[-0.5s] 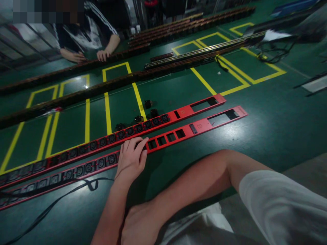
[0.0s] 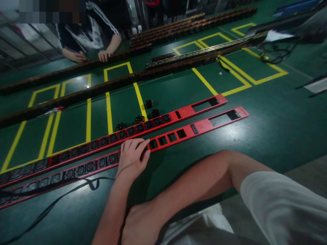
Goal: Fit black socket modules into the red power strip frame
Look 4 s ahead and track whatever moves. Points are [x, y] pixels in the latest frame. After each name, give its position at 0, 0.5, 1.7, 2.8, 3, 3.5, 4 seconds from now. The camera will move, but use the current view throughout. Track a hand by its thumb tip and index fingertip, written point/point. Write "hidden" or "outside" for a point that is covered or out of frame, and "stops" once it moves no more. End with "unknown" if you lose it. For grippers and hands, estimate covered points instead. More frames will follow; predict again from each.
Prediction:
left hand: [147, 150]/[149, 140] [147, 148]/[147, 141] [147, 149]/[148, 141] [124, 157]/[123, 148] [116, 160]/[115, 151] [112, 161]/[112, 153] [101, 165]/[100, 156]

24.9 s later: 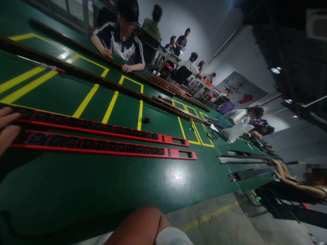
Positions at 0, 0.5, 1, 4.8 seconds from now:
red power strip frame filled with black sockets: [74, 123] [74, 123] [61, 120] [65, 106]

